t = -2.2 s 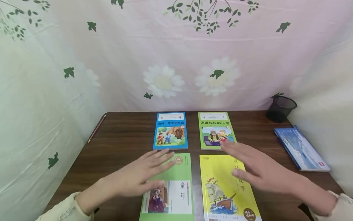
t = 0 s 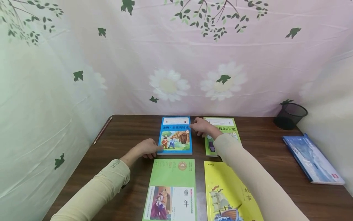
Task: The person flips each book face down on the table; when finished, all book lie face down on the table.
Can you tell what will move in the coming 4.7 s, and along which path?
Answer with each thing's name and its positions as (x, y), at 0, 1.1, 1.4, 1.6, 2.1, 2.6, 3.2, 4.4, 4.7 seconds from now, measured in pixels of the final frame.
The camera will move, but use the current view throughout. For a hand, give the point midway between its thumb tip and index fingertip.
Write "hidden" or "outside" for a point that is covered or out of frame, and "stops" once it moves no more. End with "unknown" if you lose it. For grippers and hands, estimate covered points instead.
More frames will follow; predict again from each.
right hand: (195, 125) (190, 127) (188, 129) (188, 131) (188, 129) (190, 120) (188, 118) stops

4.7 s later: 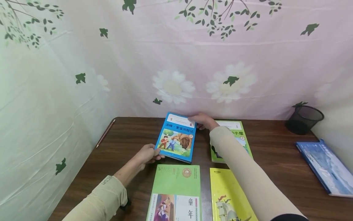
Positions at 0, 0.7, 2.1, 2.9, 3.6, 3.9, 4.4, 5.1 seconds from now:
blue Tom Sawyer book: (177, 137) (175, 133) (184, 136) (178, 126) (178, 125) (179, 126) (179, 127) (178, 134)
left hand: (162, 151) (162, 142) (177, 138) (170, 143) (165, 144) (166, 143) (166, 143) (164, 149)
right hand: (192, 120) (192, 120) (190, 108) (193, 104) (194, 108) (194, 108) (194, 110) (193, 117)

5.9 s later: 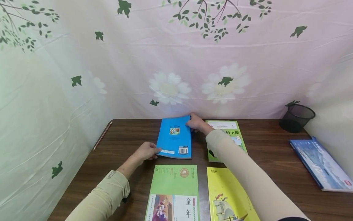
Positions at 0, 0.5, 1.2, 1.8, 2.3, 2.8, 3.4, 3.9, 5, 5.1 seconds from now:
left hand: (160, 150) (156, 146) (159, 144) (160, 147) (161, 148) (161, 148) (164, 136) (197, 142) (217, 161) (218, 161)
right hand: (190, 120) (193, 124) (194, 142) (193, 143) (193, 143) (193, 143) (199, 134) (238, 125) (235, 120) (235, 120)

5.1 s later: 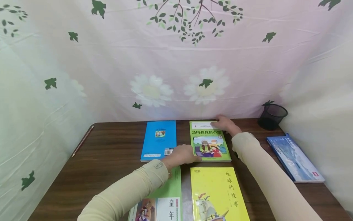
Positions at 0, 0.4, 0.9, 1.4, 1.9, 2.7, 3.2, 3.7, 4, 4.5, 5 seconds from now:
left hand: (200, 162) (200, 163) (200, 165) (196, 157) (194, 152) (201, 158) (200, 155) stops

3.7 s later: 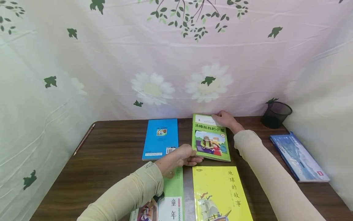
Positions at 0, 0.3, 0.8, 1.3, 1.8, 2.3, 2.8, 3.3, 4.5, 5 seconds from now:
green Uncle Tom's Cabin book: (210, 138) (211, 138) (210, 140) (210, 138) (211, 137) (209, 135) (210, 135) (214, 139) (216, 127) (215, 127)
left hand: (202, 154) (202, 155) (200, 155) (201, 155) (202, 152) (201, 145) (206, 142) (215, 141) (209, 145) (205, 145)
right hand: (218, 118) (217, 119) (217, 120) (218, 120) (218, 120) (216, 118) (207, 106) (212, 104) (228, 105) (227, 105)

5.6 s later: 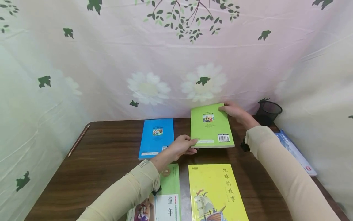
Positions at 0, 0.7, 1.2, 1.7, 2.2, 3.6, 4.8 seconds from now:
green Uncle Tom's Cabin book: (211, 126) (209, 128) (209, 134) (206, 136) stops
left hand: (199, 141) (197, 143) (199, 148) (195, 149) (192, 149) (192, 150) (194, 154)
right hand: (221, 107) (218, 111) (217, 116) (216, 119) (222, 124) (222, 139) (222, 138)

